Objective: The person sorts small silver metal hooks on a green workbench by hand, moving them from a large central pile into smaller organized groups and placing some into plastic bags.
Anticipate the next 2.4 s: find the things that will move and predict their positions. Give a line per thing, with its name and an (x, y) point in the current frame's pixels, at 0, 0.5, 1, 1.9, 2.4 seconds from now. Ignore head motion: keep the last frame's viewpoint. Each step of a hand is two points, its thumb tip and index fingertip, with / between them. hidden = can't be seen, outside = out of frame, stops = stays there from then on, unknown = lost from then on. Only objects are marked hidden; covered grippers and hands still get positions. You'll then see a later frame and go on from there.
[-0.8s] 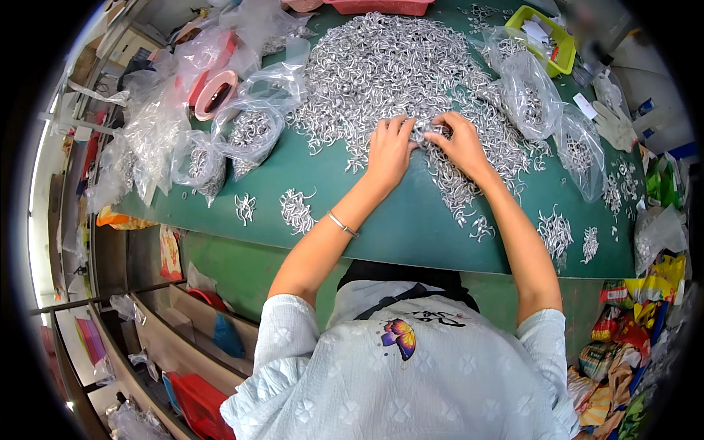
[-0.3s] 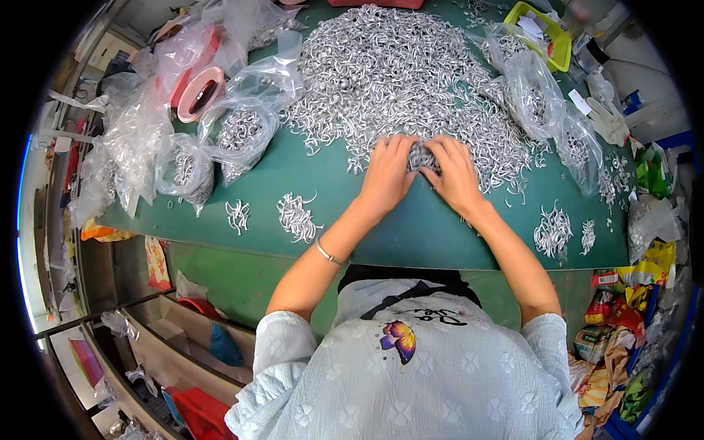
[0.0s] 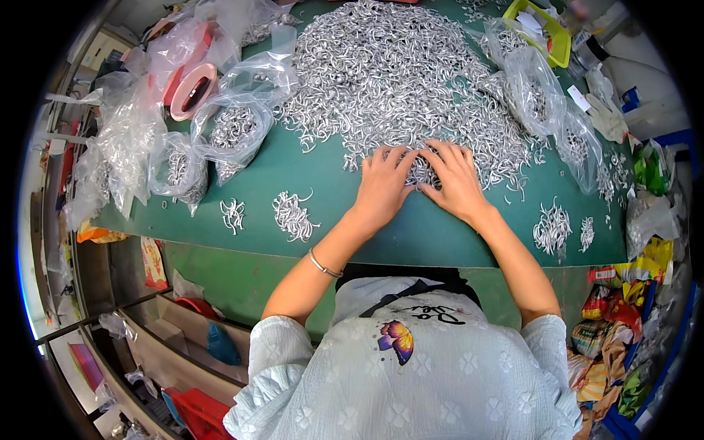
bunch of silver metal hooks: (420, 170) (417, 142) (393, 164) hidden hidden
left hand: (408, 186)/(415, 150) (417, 154)/(416, 128) (390, 165)/(396, 144) (402, 199)/(409, 166) (376, 144)/(383, 128)
right hand: (422, 185)/(424, 152) (427, 151)/(428, 137) (435, 204)/(438, 169) (473, 144)/(477, 126) (433, 192)/(435, 154)

